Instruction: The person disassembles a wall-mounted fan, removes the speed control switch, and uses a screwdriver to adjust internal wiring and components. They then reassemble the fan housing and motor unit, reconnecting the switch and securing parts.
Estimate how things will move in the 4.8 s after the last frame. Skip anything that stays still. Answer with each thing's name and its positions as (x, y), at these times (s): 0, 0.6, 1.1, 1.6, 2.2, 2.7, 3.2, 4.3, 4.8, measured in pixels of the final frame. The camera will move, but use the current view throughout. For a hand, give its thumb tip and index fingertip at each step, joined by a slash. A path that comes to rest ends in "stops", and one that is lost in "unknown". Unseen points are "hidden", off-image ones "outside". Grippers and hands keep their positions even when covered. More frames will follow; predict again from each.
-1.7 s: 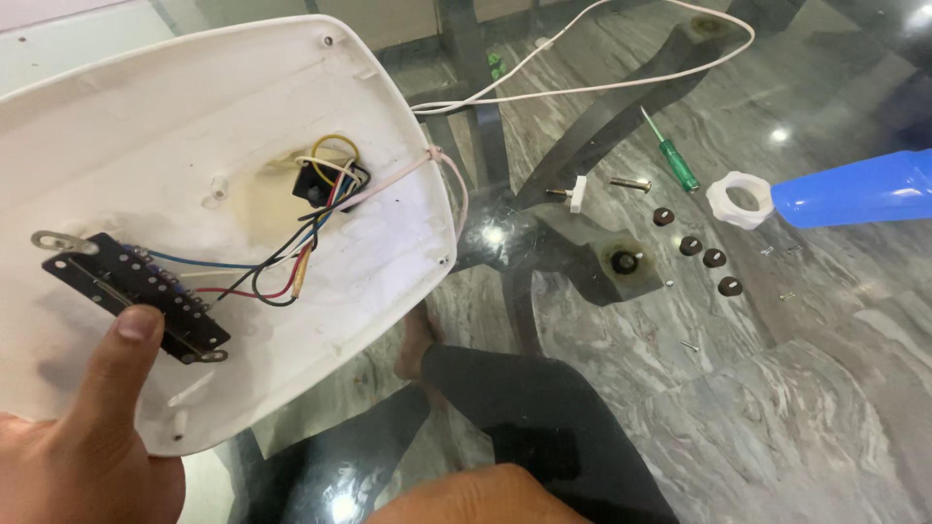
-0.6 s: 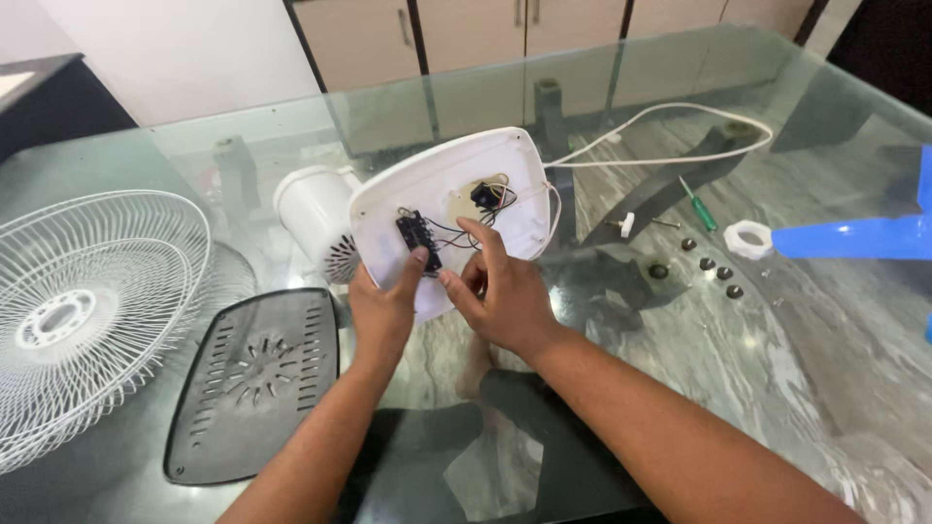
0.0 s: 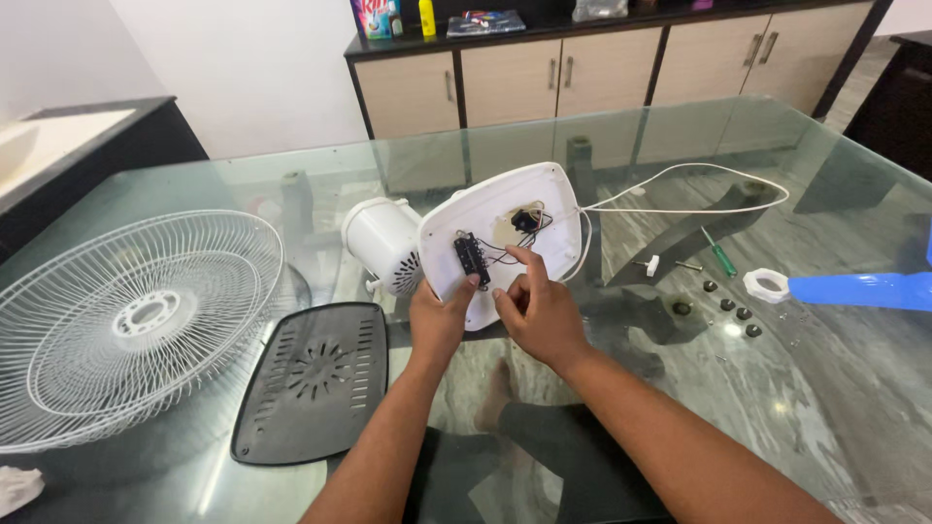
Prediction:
right hand: (495, 301)/(508, 253) (500, 303)/(518, 242) (506, 291)/(524, 237) (519, 272)/(541, 228) (522, 262)/(547, 223) (524, 269)/(544, 231) (520, 272)/(536, 238) (500, 307)/(496, 298) (496, 309)/(491, 273)

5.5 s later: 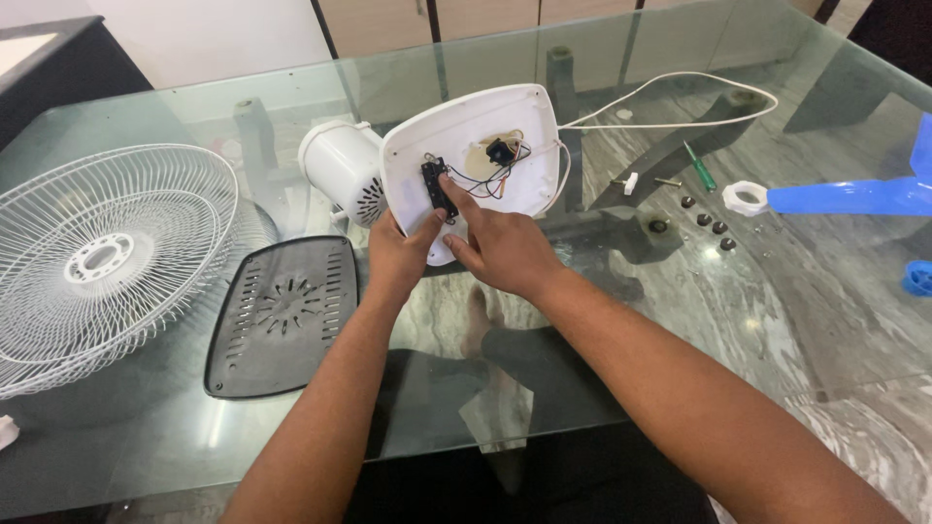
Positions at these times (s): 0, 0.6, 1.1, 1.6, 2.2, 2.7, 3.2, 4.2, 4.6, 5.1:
left hand: (440, 213)/(434, 206) (441, 211)/(433, 205) (437, 214)/(429, 213) (435, 196)/(419, 193) (434, 207)/(415, 202) (428, 200)/(397, 188) (353, 205)/(348, 168) (366, 179)/(336, 167) (379, 179)/(295, 170) (426, 199)/(341, 161)
right hand: (448, 243)/(448, 172) (455, 238)/(462, 171) (456, 234)/(465, 171) (459, 207)/(473, 145) (651, 113)/(709, 50) (780, 204)/(819, 171) (782, 191)/(808, 181) (692, 241)/(689, 227) (694, 237)/(695, 229) (718, 201)/(724, 188)

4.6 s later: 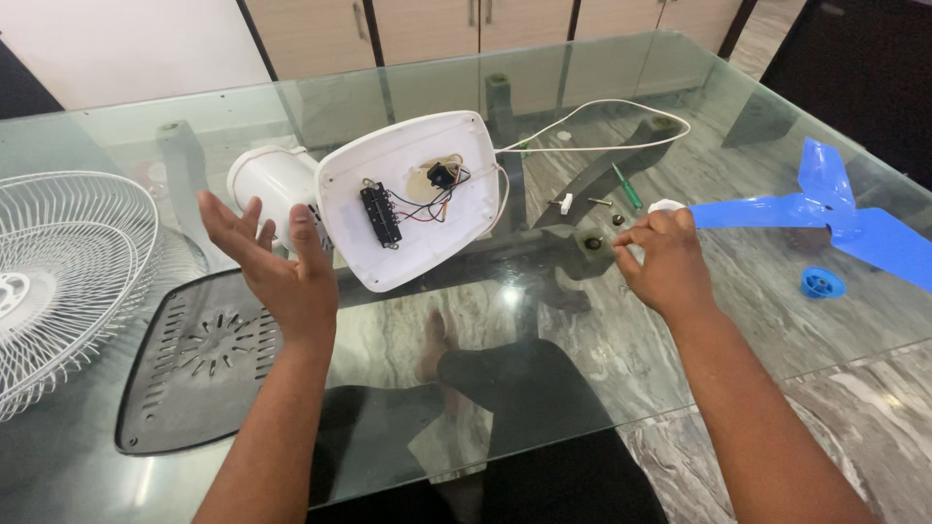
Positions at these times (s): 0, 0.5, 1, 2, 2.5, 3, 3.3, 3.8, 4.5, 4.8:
small silver screw: hidden (643, 211) (530, 187) (364, 190) stops
left hand: (305, 211)/(211, 205) (358, 229)/(264, 193) (358, 231)/(300, 202) (373, 234)/(349, 229) (375, 239)/(349, 225) (377, 239)/(349, 222) (377, 241)/(349, 220) (378, 243)/(351, 221) (375, 242)/(350, 227) (378, 240)/(352, 231)
right hand: (622, 252)/(622, 245) (639, 219)/(643, 207) (533, 199)/(532, 184) (373, 192)/(376, 188) stops

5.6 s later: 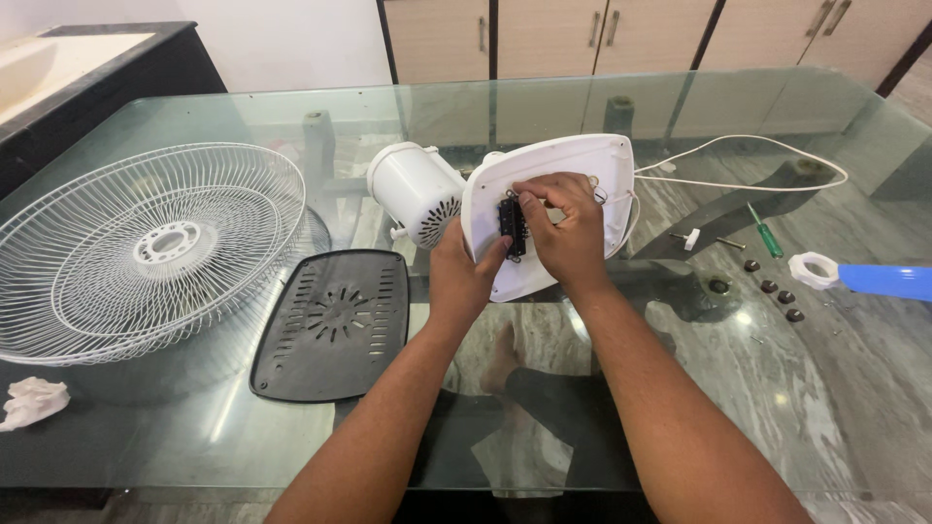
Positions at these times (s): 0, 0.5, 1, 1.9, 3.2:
left hand: (506, 241)/(484, 224) (507, 241)/(484, 224) (507, 240)/(485, 224) (504, 238)/(480, 223) (506, 232)/(471, 203)
right hand: (522, 195)/(518, 185) (517, 201)/(522, 198) (516, 199)/(525, 199) (437, 307)/(440, 274) (732, 241)/(736, 230)

